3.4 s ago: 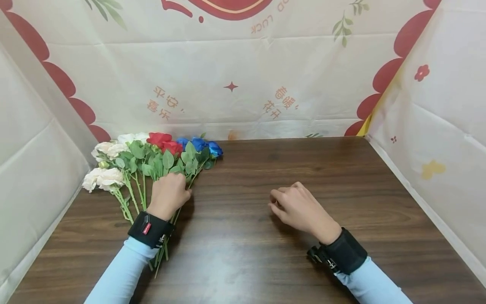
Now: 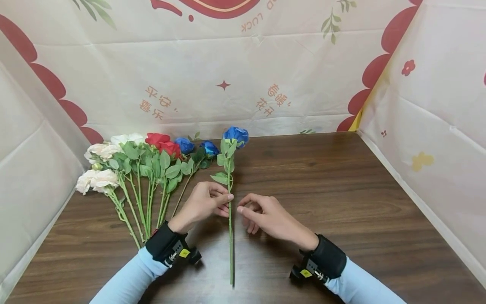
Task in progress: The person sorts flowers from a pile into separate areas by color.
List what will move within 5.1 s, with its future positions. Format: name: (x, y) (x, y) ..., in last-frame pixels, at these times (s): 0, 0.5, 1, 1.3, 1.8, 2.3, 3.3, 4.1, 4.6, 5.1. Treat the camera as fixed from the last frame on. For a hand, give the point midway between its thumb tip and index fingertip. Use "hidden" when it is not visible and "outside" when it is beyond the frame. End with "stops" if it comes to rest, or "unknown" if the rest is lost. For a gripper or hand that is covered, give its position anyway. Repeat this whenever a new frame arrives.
blue rose with light green leaves: (229, 191) (231, 188) (233, 187) (235, 189) (240, 187) (274, 172) (324, 173) stops
right hand: (246, 208) (244, 213) (245, 215) (245, 216) (251, 212) (284, 189) (335, 185) (342, 186) (340, 184) (318, 176)

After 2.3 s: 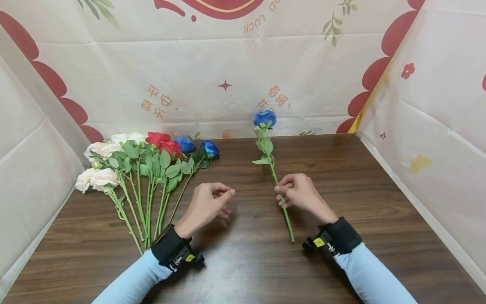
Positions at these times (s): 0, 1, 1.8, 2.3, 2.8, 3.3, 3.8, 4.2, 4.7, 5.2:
blue rose with light green leaves: (274, 172) (324, 174) stops
left hand: (242, 194) (241, 194) (242, 195) (241, 195) (239, 195) (232, 191) (197, 189) (187, 194) (182, 192) (180, 192)
right hand: (284, 190) (335, 186) (341, 187) (339, 185) (318, 177) (281, 198) (273, 206) stops

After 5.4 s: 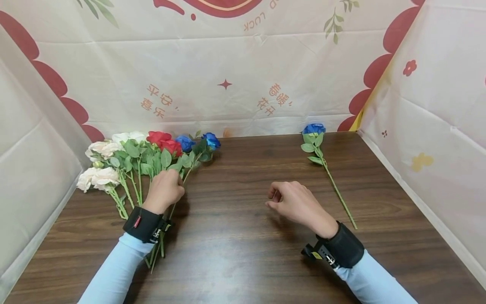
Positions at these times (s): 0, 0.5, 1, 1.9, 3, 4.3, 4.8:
blue rose with dark leaves and thin stem: (182, 182) (179, 176) (178, 171) (206, 180) (234, 191) (261, 186) (292, 181)
left hand: (180, 188) (183, 178) (186, 169) (214, 180) (243, 191) stops
right hand: (276, 203) (277, 203) (276, 203) (267, 206) (243, 219) (271, 203) (300, 191)

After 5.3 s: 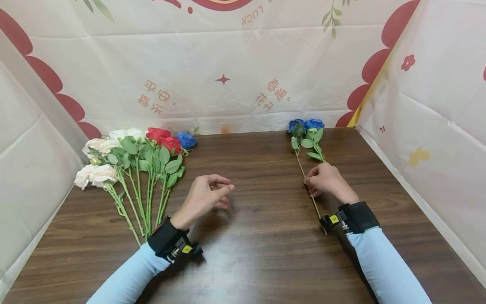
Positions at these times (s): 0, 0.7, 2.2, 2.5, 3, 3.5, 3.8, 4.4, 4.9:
left hand: (241, 186) (240, 187) (207, 183) (185, 185) (174, 184) (174, 186) (173, 186) (170, 180) (173, 168)
right hand: (313, 182) (321, 183) (279, 197) (272, 204) stops

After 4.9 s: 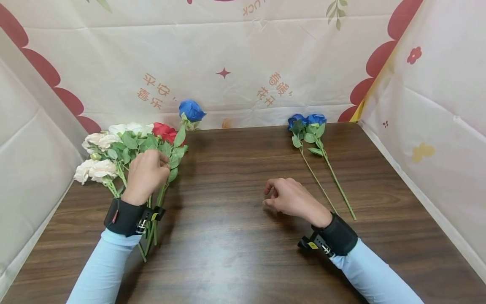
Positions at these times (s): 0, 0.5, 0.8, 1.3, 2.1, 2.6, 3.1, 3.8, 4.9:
blue rose with thick curved stem: (169, 166) (181, 169) (196, 174) (224, 187) (235, 183) (236, 182) (257, 173) (288, 171) (300, 168)
left hand: (173, 164) (188, 168) (201, 175) (231, 188) (243, 186) (244, 185) (244, 182) (243, 183) (226, 175)
right hand: (272, 199) (272, 197) (269, 195) (253, 202) (240, 217) (242, 218) (266, 200) (298, 185) (309, 178)

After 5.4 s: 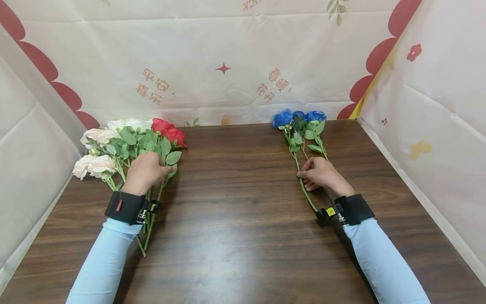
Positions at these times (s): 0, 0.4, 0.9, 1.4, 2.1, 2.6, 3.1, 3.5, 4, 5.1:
red rose: (165, 172) (165, 172) (166, 173) (167, 173) (163, 166) (181, 168) (213, 173) (226, 176) (227, 174) (259, 161)
left hand: (174, 173) (172, 179) (172, 183) (172, 183) (166, 172) (193, 166) (224, 171) (236, 176) (238, 174) (238, 180)
right hand: (307, 173) (310, 169) (310, 166) (301, 165) (292, 170) (286, 174) (260, 184) (243, 193) (239, 205) (268, 180)

